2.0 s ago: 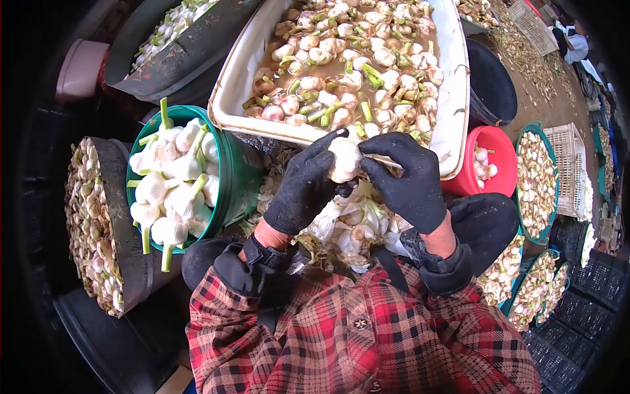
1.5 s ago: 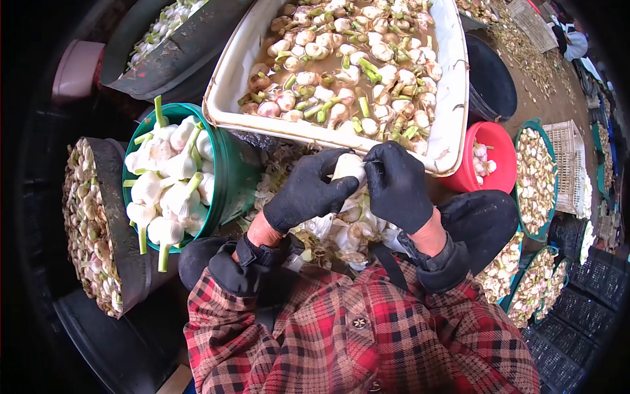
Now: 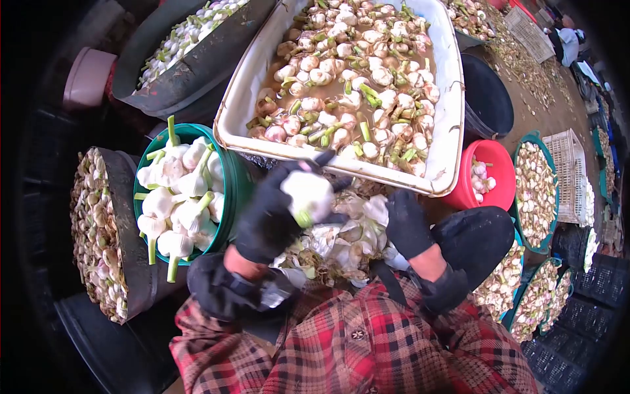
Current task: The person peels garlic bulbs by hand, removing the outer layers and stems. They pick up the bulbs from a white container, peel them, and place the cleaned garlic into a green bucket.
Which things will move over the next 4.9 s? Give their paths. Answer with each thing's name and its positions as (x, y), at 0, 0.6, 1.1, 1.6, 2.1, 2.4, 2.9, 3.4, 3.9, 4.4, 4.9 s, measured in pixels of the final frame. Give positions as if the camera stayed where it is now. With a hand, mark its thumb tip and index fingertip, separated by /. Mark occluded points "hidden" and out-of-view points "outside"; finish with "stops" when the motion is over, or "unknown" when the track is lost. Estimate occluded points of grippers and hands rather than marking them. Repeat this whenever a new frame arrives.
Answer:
white garlic bulb with green stem: (388, 99) (380, 96) (377, 110) (320, 152) (322, 161) (325, 168) (337, 176) (333, 170) (334, 175) (345, 185) (349, 186)
left hand: (281, 185)/(304, 156) (275, 129)/(297, 115) (335, 166)/(343, 155) (322, 162)/(315, 141) (329, 170)/(312, 148) (332, 178)/(320, 154) (339, 188)/(332, 159) (338, 180)/(327, 154) (338, 188)/(331, 162) (346, 199)/(341, 169) (336, 184)/(341, 160)
right hand: (384, 211)/(386, 202) (379, 109)/(373, 91) (376, 96)/(381, 83) (350, 150)/(354, 134) (348, 166)/(348, 152) (350, 173)/(351, 168) (372, 169)/(378, 167) (355, 175)/(358, 163) (359, 180)/(361, 179) (372, 177)/(378, 177) (374, 181)/(371, 167)

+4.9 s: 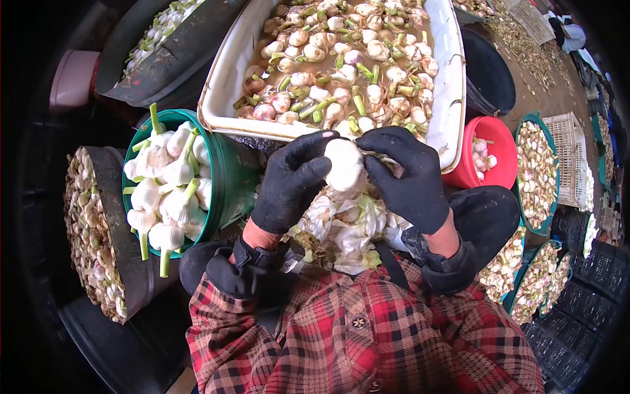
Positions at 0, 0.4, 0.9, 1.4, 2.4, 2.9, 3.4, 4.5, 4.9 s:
white garlic bulb with green stem: (344, 164) (345, 170) (349, 175) (350, 181) (338, 179) (306, 163) (319, 197) (312, 204) (310, 207)
pinkish garlic bulb with green stem: (352, 56) (352, 56) (352, 56) (352, 56) (352, 56) (352, 56) (355, 63) (318, 141) (331, 150)
left hand: (329, 162)/(334, 136) (345, 171)/(346, 143) (354, 190)/(348, 149) (359, 195)/(348, 163) (323, 159)/(329, 153) (291, 140)/(293, 124) (316, 165)/(324, 135) (323, 158)/(304, 131) (324, 167)/(315, 131)
right hand: (372, 158)/(368, 142) (369, 166)/(372, 159) (366, 165)/(371, 159) (369, 164)/(372, 163) (354, 162)/(357, 163) (362, 87)/(371, 76) (386, 77)/(385, 75) (348, 146)/(351, 145) (381, 133)/(381, 129)

